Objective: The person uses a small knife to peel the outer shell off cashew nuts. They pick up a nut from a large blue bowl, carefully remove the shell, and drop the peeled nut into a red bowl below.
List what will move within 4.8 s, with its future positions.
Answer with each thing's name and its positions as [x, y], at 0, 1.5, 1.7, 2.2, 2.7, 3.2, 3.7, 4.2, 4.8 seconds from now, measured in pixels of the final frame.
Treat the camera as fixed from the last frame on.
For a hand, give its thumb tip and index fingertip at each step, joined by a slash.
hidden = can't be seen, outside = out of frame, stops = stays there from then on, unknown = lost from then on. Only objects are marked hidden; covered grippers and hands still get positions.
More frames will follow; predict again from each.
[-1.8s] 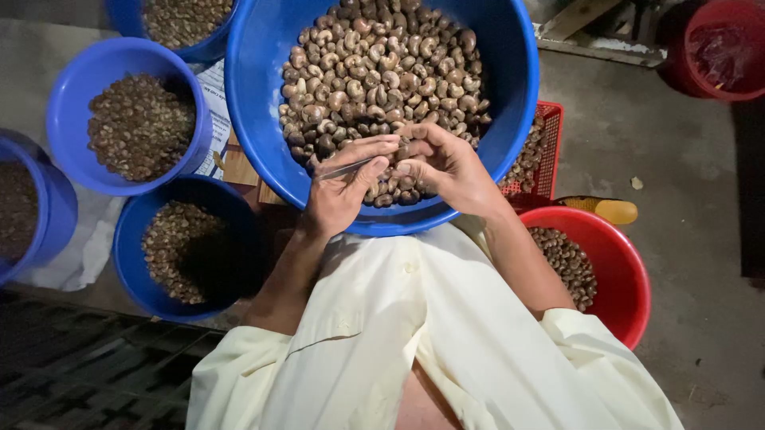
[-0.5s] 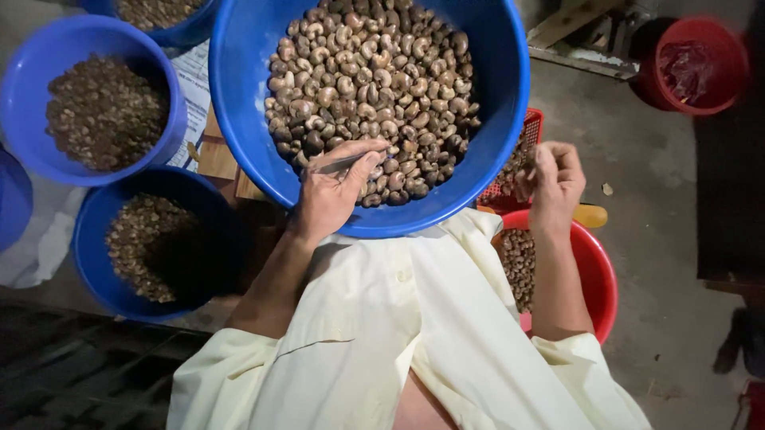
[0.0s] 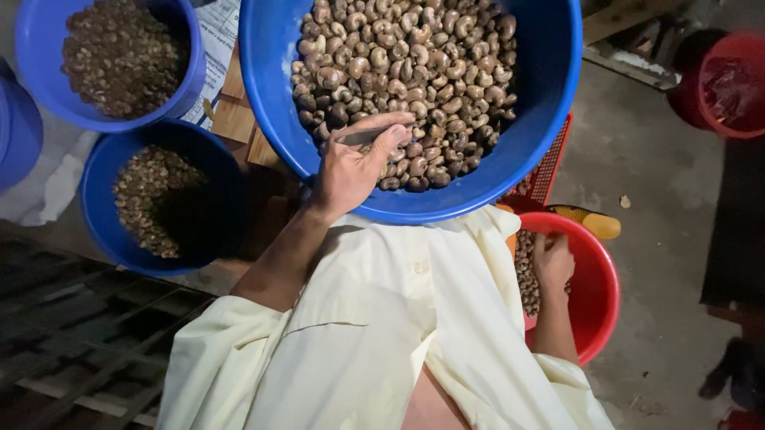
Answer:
small metal knife: [368, 136] [368, 142] [372, 143] [369, 147] [372, 153] [366, 148] [368, 146] [372, 153] [366, 146]
brown cashew nut: hidden [422, 128] [427, 124] [430, 129] [430, 132] [428, 133] [424, 134] [430, 136] [440, 133]
left hand: [400, 127]/[413, 117] [399, 129]/[415, 111] [406, 135]/[419, 116] [408, 140]/[423, 120] [415, 151]/[428, 134] [407, 142]/[421, 126] [406, 138]/[419, 124] [412, 149]/[425, 131] [403, 139]/[422, 123]
right hand: [539, 233]/[551, 241] [433, 125]/[429, 105] [426, 132]/[427, 106] [424, 139]/[431, 108] [423, 147]/[437, 123] [421, 144]/[436, 124] [417, 144]/[426, 128] [422, 147]/[416, 150] [448, 138]/[436, 132]

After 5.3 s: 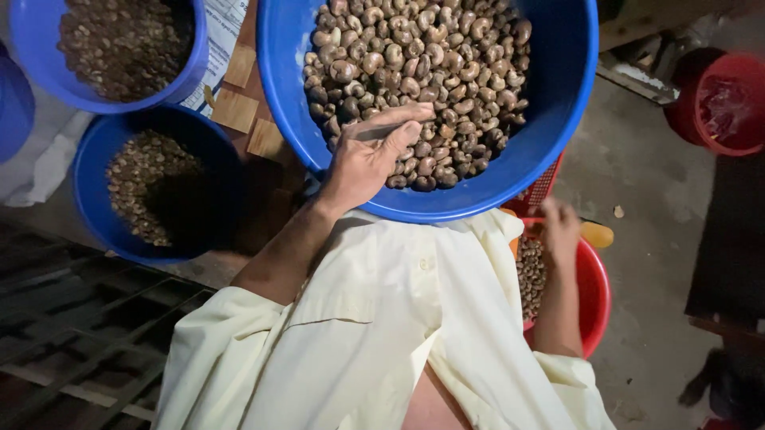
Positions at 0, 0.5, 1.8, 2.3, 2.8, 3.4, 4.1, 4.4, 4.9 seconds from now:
small metal knife: [382, 130] [385, 125] [397, 127] [409, 136] [404, 137] [402, 137] [400, 135] [394, 132] [393, 131]
left hand: [417, 126]/[430, 114] [418, 121]/[433, 111] [431, 116]/[435, 105] [442, 127]/[444, 114] [434, 129]/[442, 112] [431, 131]/[439, 118] [432, 125]/[441, 111] [424, 123]/[432, 110] [423, 124]/[432, 110]
right hand: [547, 199]/[543, 201] [561, 228]/[574, 230] [426, 117]/[435, 99] [450, 132]/[452, 133] [451, 138]/[467, 139] [441, 137]/[453, 106] [449, 137]/[465, 109] [448, 139]/[460, 117] [448, 139]/[458, 122]

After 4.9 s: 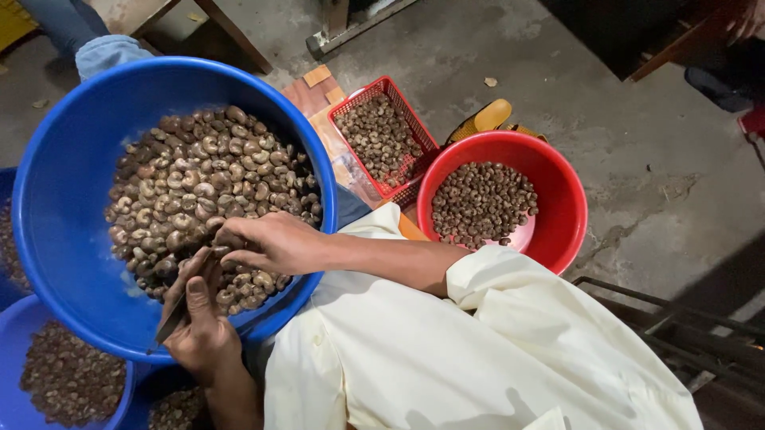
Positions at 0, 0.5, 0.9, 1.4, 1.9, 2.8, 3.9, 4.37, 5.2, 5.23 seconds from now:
small metal knife: [179, 308] [180, 307] [184, 306] [176, 315] [170, 313] [180, 303] [171, 320] stops
brown cashew nut: [221, 251] [222, 251] [220, 247] [222, 246] [304, 161] hidden hidden hidden hidden hidden
left hand: [193, 281]/[196, 260] [196, 281]/[198, 263] [207, 276]/[207, 262] [196, 282]/[199, 265] [187, 282]/[190, 265] [190, 282]/[199, 264] [186, 287]/[186, 267] [185, 291]/[186, 272] stops
right hand: [228, 262]/[226, 242] [225, 265]/[223, 249] [226, 252]/[213, 233] [225, 261]/[213, 233] [299, 168]/[297, 147] [264, 166]/[216, 162] [229, 263]/[220, 256] [227, 262]/[208, 239] [218, 270]/[207, 254] [218, 270]/[207, 254]

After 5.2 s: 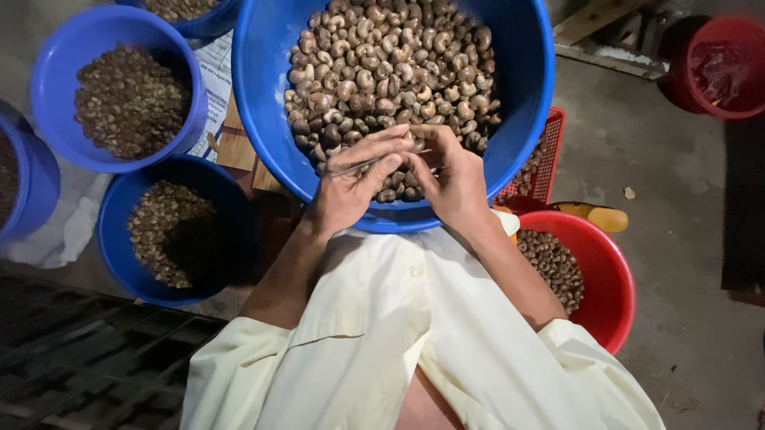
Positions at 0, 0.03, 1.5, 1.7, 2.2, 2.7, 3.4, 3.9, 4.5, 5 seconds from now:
brown cashew nut: [412, 142] [412, 143] [416, 140] [416, 141] [474, 127] hidden hidden hidden hidden hidden
right hand: [406, 153]/[413, 134] [406, 153]/[413, 134] [421, 150]/[406, 120] [418, 152]/[404, 119] [478, 128]/[471, 112] [519, 220]/[523, 221] [539, 108]/[532, 88] [451, 121]/[447, 112] [405, 156]/[412, 133] [406, 158]/[416, 138]

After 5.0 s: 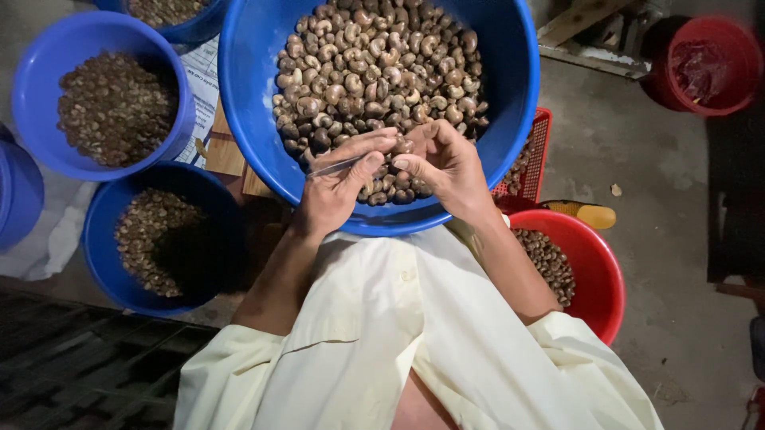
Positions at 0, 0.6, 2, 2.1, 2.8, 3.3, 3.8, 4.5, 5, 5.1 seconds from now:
brown cashew nut: [402, 146] [400, 150] [403, 151] [402, 154] [406, 149] [405, 150] [407, 149] [441, 135] hidden hidden
right hand: [394, 159]/[403, 139] [393, 164]/[405, 146] [390, 165]/[394, 149] [390, 165]/[395, 147] [397, 160]/[404, 137] [391, 165]/[401, 140] [393, 161]/[402, 138] [425, 143]/[439, 122] [512, 200]/[519, 207] [508, 225]/[520, 234]

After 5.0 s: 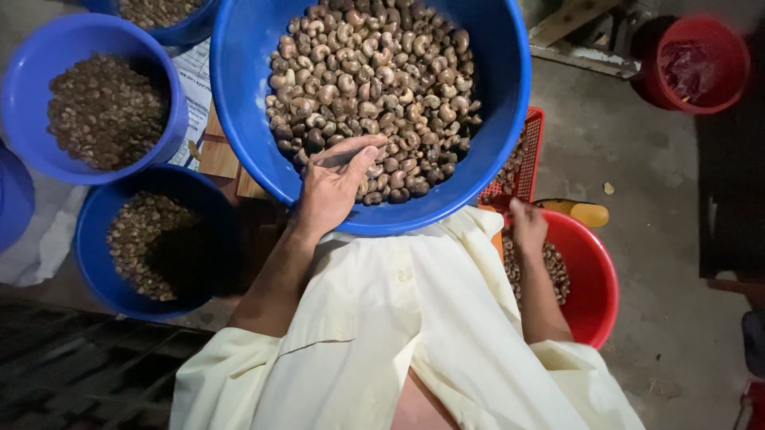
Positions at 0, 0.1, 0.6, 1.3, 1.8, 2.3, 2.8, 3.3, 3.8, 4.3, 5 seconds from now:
small metal knife: [342, 158] [342, 158] [344, 159] [326, 157] [332, 158] [326, 159] [339, 167] [341, 170] [338, 167] stops
brown cashew nut: hidden hidden hidden hidden hidden [384, 132] [391, 145] stops
left hand: [375, 148]/[386, 139] [377, 150]/[386, 142] [379, 151]/[388, 142] [355, 139]/[364, 124] [362, 141]/[371, 128] [353, 142]/[365, 127] [375, 154]/[388, 139] [381, 158]/[390, 146] [374, 155]/[386, 142] [373, 154]/[382, 142] [370, 150]/[381, 137]
right hand: [505, 199]/[512, 207] [502, 225]/[514, 233] [546, 208]/[550, 206] [377, 159]/[372, 142] [372, 149]/[371, 144] [386, 146]/[389, 129] [388, 157]/[388, 137] [389, 157]/[383, 133] [393, 158]/[387, 132] [392, 160]/[388, 132] [395, 153]/[387, 127]

